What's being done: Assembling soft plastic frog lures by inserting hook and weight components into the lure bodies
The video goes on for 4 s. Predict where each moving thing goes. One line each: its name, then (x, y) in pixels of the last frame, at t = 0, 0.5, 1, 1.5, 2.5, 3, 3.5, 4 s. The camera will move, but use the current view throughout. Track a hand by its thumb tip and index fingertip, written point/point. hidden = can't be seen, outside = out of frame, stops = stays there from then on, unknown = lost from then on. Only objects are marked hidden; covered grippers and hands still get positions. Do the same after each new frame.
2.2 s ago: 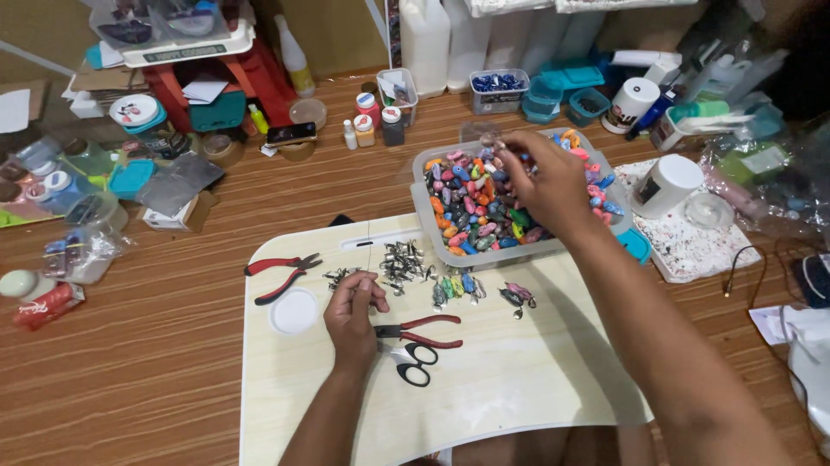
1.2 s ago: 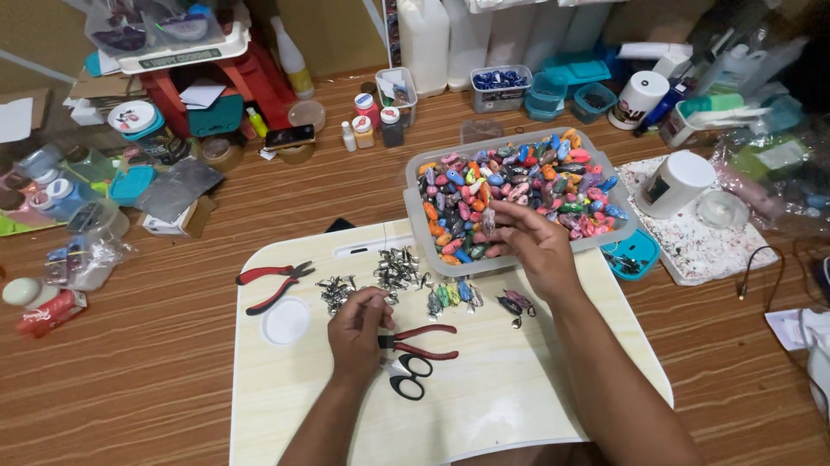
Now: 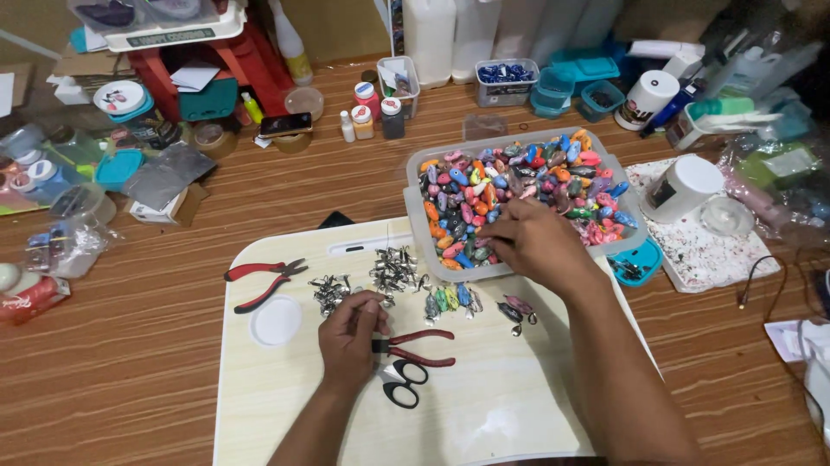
pink frog lure body: (484, 241) (505, 213) (553, 193) hidden hidden hidden hidden hidden
pale pink frog lure body: hidden hidden hidden hidden (483, 233) (419, 304) hidden hidden
metal hook and weight assembly: (384, 299) (382, 302) (385, 301) (387, 300) (397, 311) (399, 311) (400, 323) (397, 328)
left hand: (375, 306)/(383, 300) (372, 308)/(380, 301) (376, 308)/(384, 301) (375, 307)/(382, 299) (394, 316)/(400, 311) (401, 325)/(401, 308) (402, 335)/(398, 314) (399, 338)/(396, 319)
right hand: (492, 245)/(485, 234) (522, 219)/(514, 211) (548, 205)/(568, 184) (517, 221)/(508, 199) (479, 254)/(477, 217) (419, 312)/(417, 296) (487, 203)/(479, 201) (492, 207)/(501, 200)

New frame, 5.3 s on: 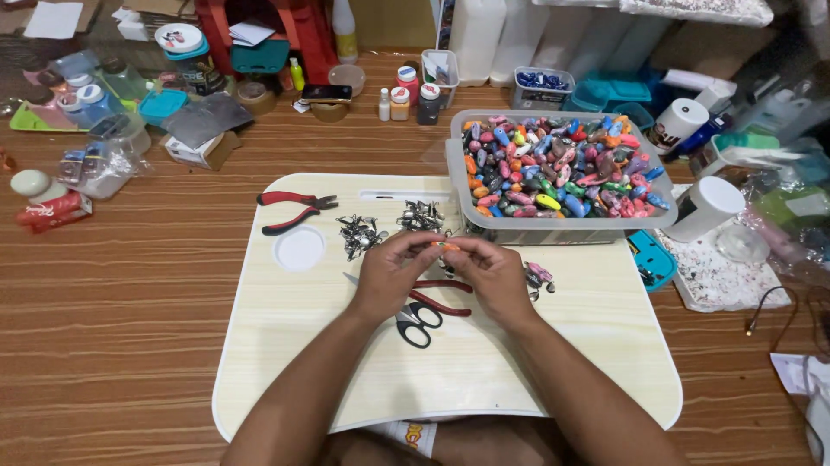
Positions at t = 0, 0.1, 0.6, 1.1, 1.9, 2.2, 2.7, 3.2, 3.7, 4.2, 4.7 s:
orange frog lure body: (447, 246) (450, 244) (455, 259) (465, 257) (461, 242) (455, 248) (452, 254) (443, 245) (458, 251) stops
metal hook and weight assembly: (437, 246) (440, 244) (439, 263) (445, 248) hidden hidden hidden hidden hidden hidden hidden
left hand: (440, 253)/(441, 238) (443, 253)/(442, 238) (458, 269)/(453, 268) (446, 260)/(432, 283) (451, 259)/(450, 219) (452, 256)/(454, 239) (445, 253)/(451, 241) (420, 235)/(427, 231) (447, 252)/(455, 239) (443, 250)/(452, 226) (435, 247)/(448, 236)
right hand: (446, 254)/(444, 240) (448, 252)/(447, 242) (461, 268)/(458, 259) (475, 264)/(473, 261) (476, 245)/(467, 246) (467, 251)/(458, 249) (453, 264)/(458, 247) (461, 260)/(459, 252) (458, 260)/(466, 246) (452, 262)/(465, 246) (447, 265)/(464, 248)

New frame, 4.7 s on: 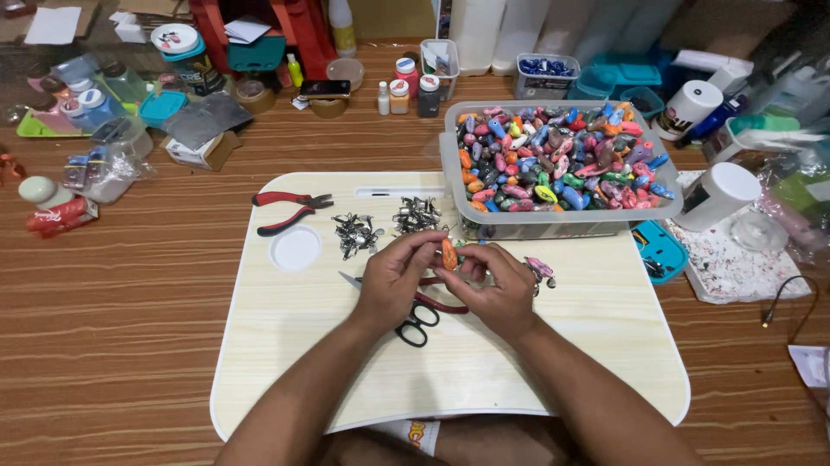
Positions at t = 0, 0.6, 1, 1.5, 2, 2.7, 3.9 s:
orange frog lure body: (449, 254) (451, 250) (455, 253) (450, 252) (446, 247) (408, 240) (403, 245)
left hand: (428, 248)/(442, 236) (460, 270)/(454, 238) (461, 270)/(460, 234) (440, 255)/(450, 229) (434, 250)/(442, 223) (430, 259)/(427, 243) (431, 239)/(433, 239)
right hand: (442, 266)/(459, 249) (458, 258)/(456, 250) (466, 255)/(462, 255) (467, 255)/(464, 247) (462, 259)/(461, 247) (472, 248)/(469, 240) (441, 252)/(435, 233)

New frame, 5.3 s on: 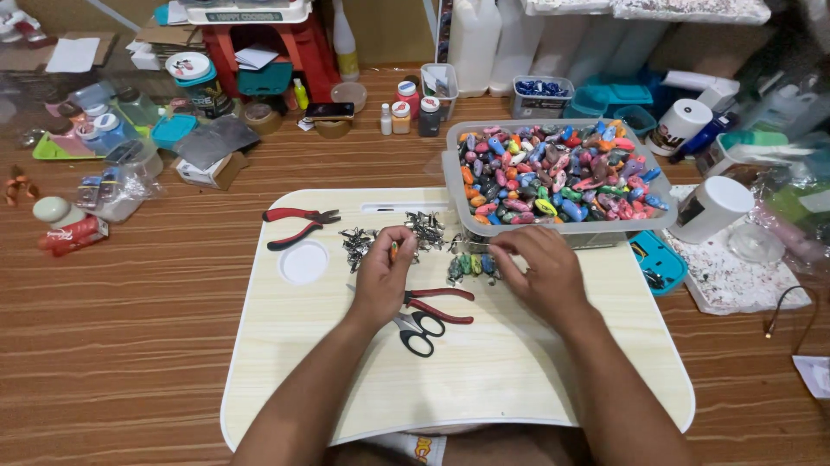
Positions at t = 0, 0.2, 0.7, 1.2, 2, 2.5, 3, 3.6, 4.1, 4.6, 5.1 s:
orange frog lure body: (394, 250) (391, 251) (416, 252) (421, 256) (425, 255) (427, 266) (426, 264) (420, 262) (430, 270) stops
left hand: (409, 244)/(419, 244) (409, 244)/(417, 240) (415, 243)/(413, 224) (411, 253)/(418, 228) (405, 254)/(416, 240) (412, 261)/(417, 237) (406, 257)/(419, 243) (397, 257)/(412, 244) (409, 266)/(427, 255) stops
right hand: (497, 243)/(495, 241) (517, 241)/(517, 240) (532, 213)/(528, 212) (453, 268)/(454, 262) (453, 278)/(453, 270) (455, 277)/(456, 267) (447, 282)/(448, 271) (441, 284)/(443, 275) (441, 284)/(445, 276) stops

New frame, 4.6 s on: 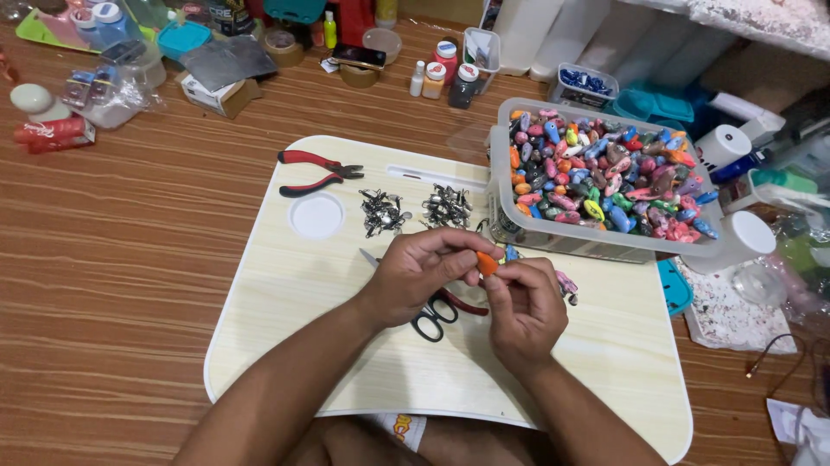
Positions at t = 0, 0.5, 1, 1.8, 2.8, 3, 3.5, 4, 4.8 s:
orange frog lure body: (486, 263) (484, 260) (483, 261) (485, 269) (470, 247) (473, 258) (477, 259) (479, 244) (472, 251)
left hand: (469, 255)/(486, 245) (467, 252)/(484, 243) (468, 251)/(486, 241) (471, 263)/(486, 253) (472, 258)/(471, 234) (484, 275)/(477, 244) (485, 278)/(478, 247) (492, 264)/(478, 233) (469, 253)/(480, 247)
right hand: (491, 278)/(496, 273) (489, 275)/(496, 272) (490, 277)/(494, 273) (488, 279)/(491, 278) (464, 277)/(472, 266) (467, 281)/(474, 275) (469, 282)/(476, 277) (481, 266)/(481, 258) (546, 257)/(587, 245)

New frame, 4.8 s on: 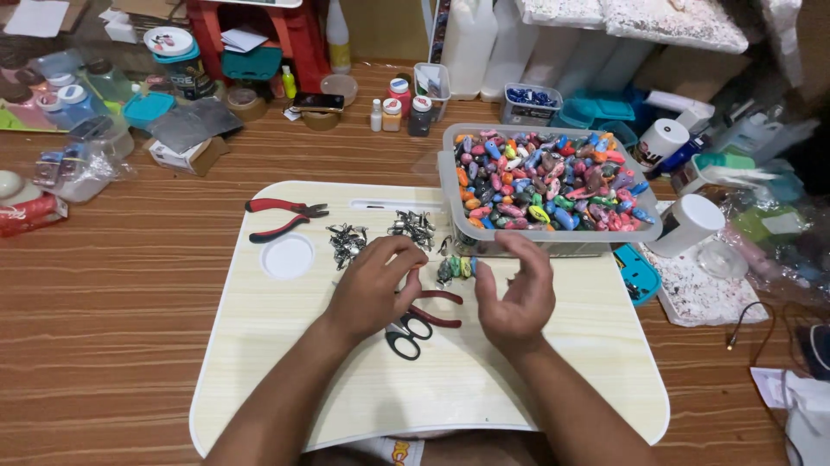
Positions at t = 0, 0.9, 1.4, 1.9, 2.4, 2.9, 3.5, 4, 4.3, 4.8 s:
orange frog lure body: (418, 264) (414, 274) (414, 275) (411, 279) (416, 285) (413, 277) (439, 266) stops
metal hook and weight assembly: hidden hidden (396, 279) (389, 281) (399, 290) (395, 285) (419, 269) (426, 264) stops
left hand: (415, 266)/(423, 259) (423, 274)/(423, 268) (424, 279)/(423, 273) (425, 284)/(420, 279) (430, 284)/(429, 281) (427, 278)/(422, 275) (425, 279)/(427, 258) (421, 263)/(422, 264) (416, 260)/(427, 252) (422, 260)/(427, 257)
right hand: (479, 258)/(511, 242) (433, 275)/(435, 268) (438, 277)/(438, 278) (443, 280)/(446, 282) (445, 277)/(448, 280) (453, 275)/(456, 277) (445, 275)/(441, 261) (447, 267)/(444, 255) (448, 267)/(445, 255) (461, 268)/(460, 255)

